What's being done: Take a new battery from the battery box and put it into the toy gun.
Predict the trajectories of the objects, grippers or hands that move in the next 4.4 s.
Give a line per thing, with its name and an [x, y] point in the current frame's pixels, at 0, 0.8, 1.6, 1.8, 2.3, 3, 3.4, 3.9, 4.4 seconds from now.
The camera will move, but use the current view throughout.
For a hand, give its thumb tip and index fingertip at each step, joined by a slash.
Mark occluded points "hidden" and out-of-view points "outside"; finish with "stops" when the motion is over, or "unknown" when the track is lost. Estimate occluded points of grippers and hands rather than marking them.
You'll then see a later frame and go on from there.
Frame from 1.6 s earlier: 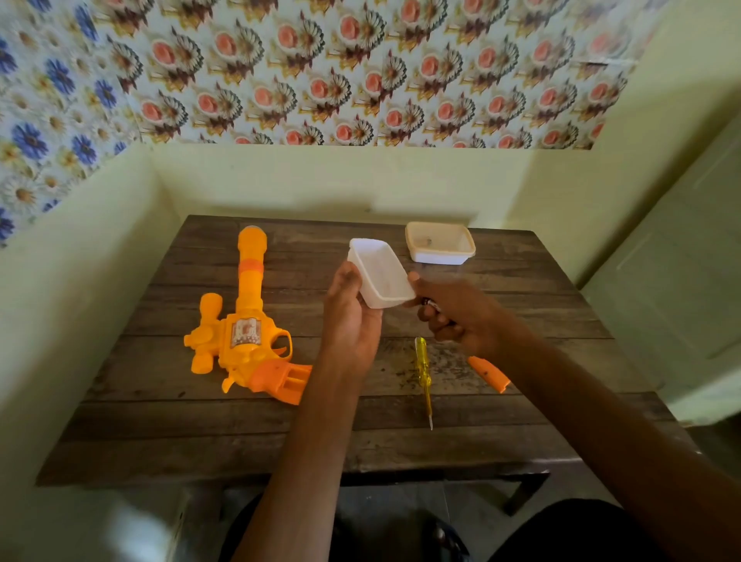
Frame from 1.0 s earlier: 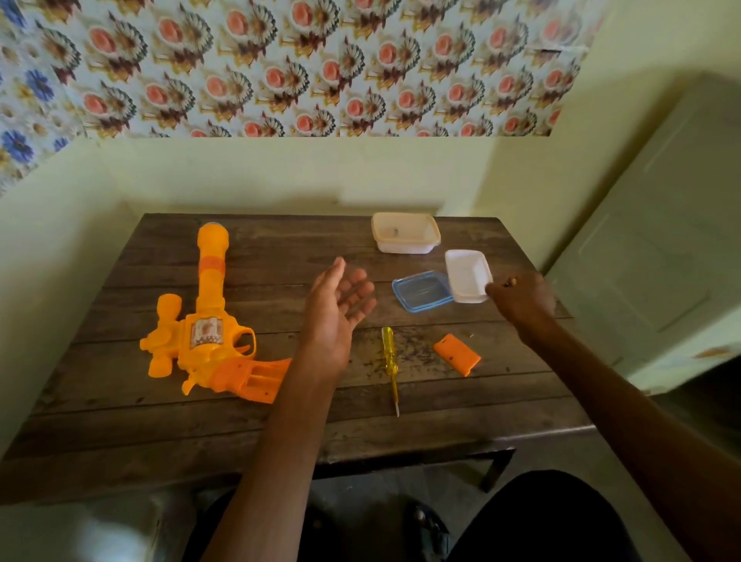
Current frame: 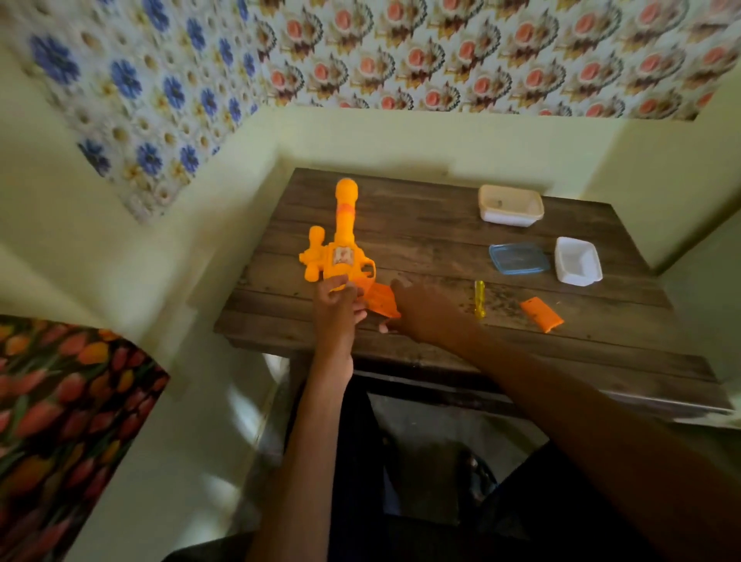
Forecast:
orange and yellow toy gun: [343, 255] [338, 241] stops
black and gold AA battery: hidden [405, 276] [414, 269] [409, 269] [405, 271] [388, 271] [388, 259] [382, 274] hidden
black and gold AA battery: hidden hidden hidden hidden [419, 252] [411, 253] [405, 254] [390, 254] hidden
left hand: [350, 285]/[349, 277] [339, 260]/[358, 260] [349, 254]/[359, 250] [348, 255]/[359, 251] [347, 254]/[352, 250] [346, 254]/[357, 249] [343, 253]/[353, 250] [342, 254]/[357, 248] [342, 259]/[368, 257]
right hand: [378, 324]/[394, 295] [384, 282]/[381, 283] [412, 262]/[406, 269] [401, 261]/[401, 267] [397, 251]/[394, 267] [381, 277]/[375, 265] [386, 254]/[372, 253] [376, 260]/[377, 249] [376, 269]/[367, 269]

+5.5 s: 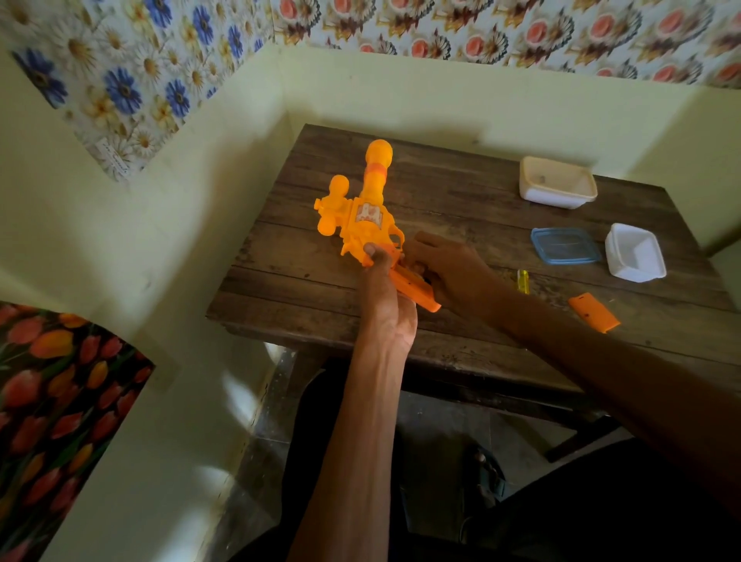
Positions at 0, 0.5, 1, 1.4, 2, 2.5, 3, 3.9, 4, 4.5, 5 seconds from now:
black and gold AA battery: hidden hidden hidden hidden hidden [442, 244] [434, 260] [421, 258] [418, 252] [418, 257] [417, 262]
black and gold AA battery: hidden hidden hidden [455, 255] [464, 235] [469, 242] [461, 237] [435, 261] [438, 256] [444, 250] [458, 253]
right hand: [411, 267]/[404, 270] [419, 270]/[401, 260] [428, 268]/[420, 269] [432, 257]/[413, 246] [441, 239]/[431, 242] [440, 243]/[430, 250] [430, 235]/[427, 249] [400, 273]/[411, 252] [405, 262]/[408, 253] [424, 278]/[416, 263] [422, 230]/[414, 235]

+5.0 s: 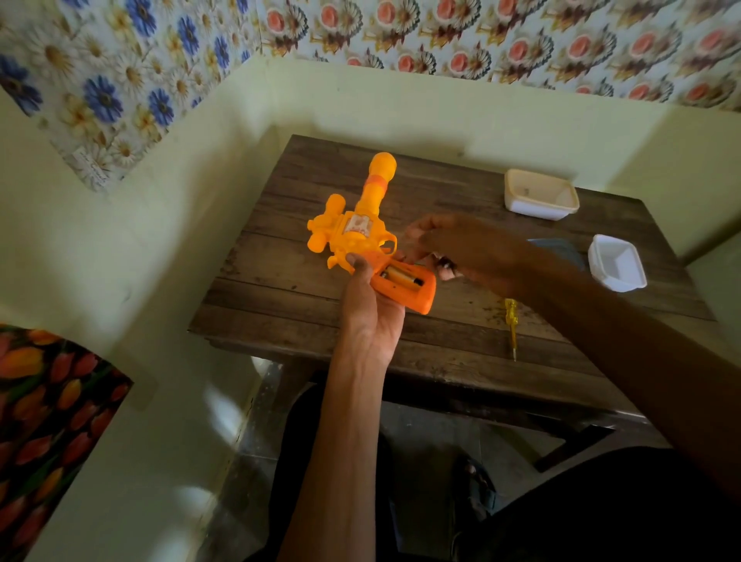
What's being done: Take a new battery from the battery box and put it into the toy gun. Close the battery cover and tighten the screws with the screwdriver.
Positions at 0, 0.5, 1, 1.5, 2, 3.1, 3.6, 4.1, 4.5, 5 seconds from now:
orange and yellow toy gun: [359, 228] [365, 227] [362, 227] [360, 230] [369, 228] [387, 238] [384, 237] stops
orange battery cover: [586, 318] [586, 318] [586, 318] [586, 318] [586, 318] [582, 322] [513, 291] [435, 293] [434, 300] [431, 299]
black and gold AA battery: [401, 279] [404, 280] [396, 281] [396, 280] [412, 283] [426, 298] [428, 294] hidden hidden hidden
black and gold AA battery: [405, 273] [410, 274] [401, 274] [401, 274] [417, 277] [430, 292] [433, 289] hidden hidden hidden
left hand: [363, 249]/[386, 238] [366, 250]/[395, 245] [360, 252]/[396, 249] [360, 255]/[399, 254] [374, 251]/[395, 247] [397, 263]/[409, 258] [395, 262]/[411, 258] [396, 265]/[416, 258] [398, 262]/[415, 259] [379, 262]/[415, 261]
right hand: [410, 241]/[402, 246] [420, 278]/[408, 266] [416, 294]/[413, 277] [407, 295]/[412, 289] [452, 288]/[455, 294] [560, 335]/[589, 309] [504, 299]/[501, 266] [426, 295]/[416, 275] [428, 305]/[422, 293] [415, 307]/[419, 276]

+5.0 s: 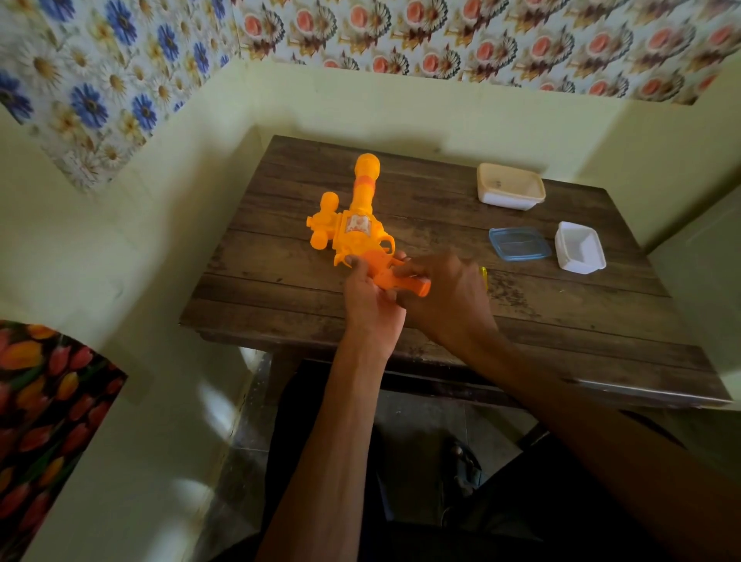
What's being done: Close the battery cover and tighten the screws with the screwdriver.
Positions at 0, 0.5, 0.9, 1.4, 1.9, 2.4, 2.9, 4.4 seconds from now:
orange and yellow toy gun: [359, 226] [358, 226] [359, 225] [361, 231] [375, 229] [375, 227] [367, 227] [365, 228]
orange battery cover: [402, 280] [399, 279] [395, 274] [409, 284] [422, 280] [425, 277] [404, 276] [413, 280]
left hand: [358, 251]/[391, 250] [355, 254]/[393, 250] [354, 253]/[380, 251] [369, 260]/[386, 245] [380, 257]/[394, 242] [381, 257]/[398, 242] [369, 254]/[401, 247] [369, 256]/[387, 244]
right hand: [390, 290]/[394, 263] [399, 291]/[397, 273] [393, 283]/[400, 266] [543, 287]/[542, 287] [563, 288]/[566, 289] [499, 277]/[500, 281] [420, 278]/[423, 278] [483, 268]/[479, 273]

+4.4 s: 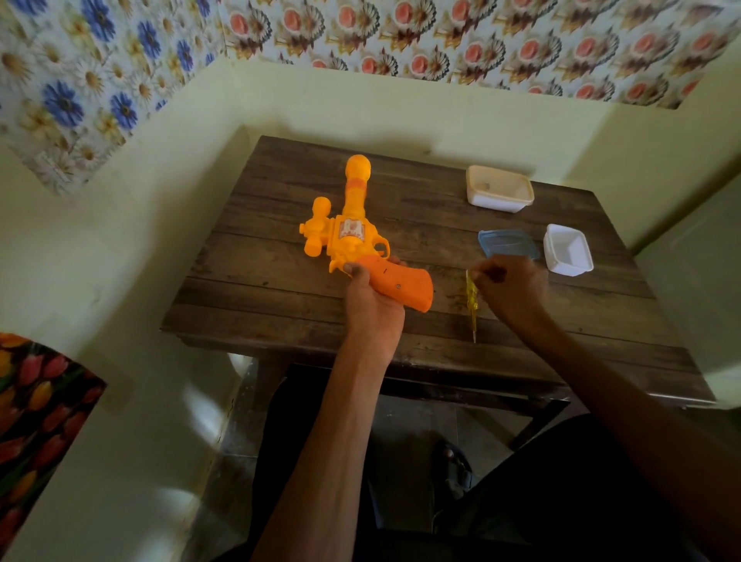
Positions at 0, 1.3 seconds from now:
yellow screwdriver: [472, 301] [418, 231]
right hand: [472, 271]/[468, 276] [427, 229]/[414, 189]

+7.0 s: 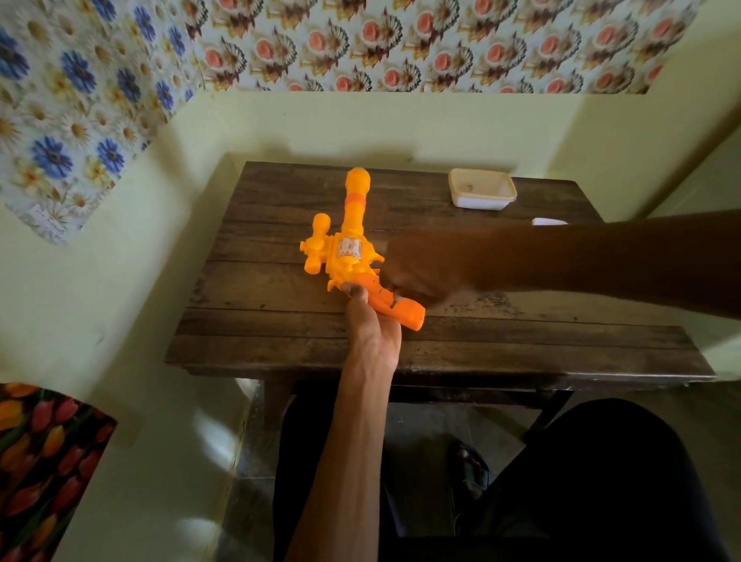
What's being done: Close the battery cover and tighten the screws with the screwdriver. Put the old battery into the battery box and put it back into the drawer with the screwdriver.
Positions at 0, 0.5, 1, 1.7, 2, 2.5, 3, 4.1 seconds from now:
orange and yellow toy gun: hidden hidden [350, 251] [352, 250] [349, 252] [331, 253] stops
clear blue lid: hidden [500, 242] [500, 242] [500, 242] [500, 242] [500, 242] [500, 242] [586, 227]
orange battery cover: hidden hidden [396, 304] [396, 305] [397, 304] [374, 304] [355, 300] [355, 300]
yellow screwdriver: hidden hidden hidden [488, 288] [493, 292] [503, 300] stops

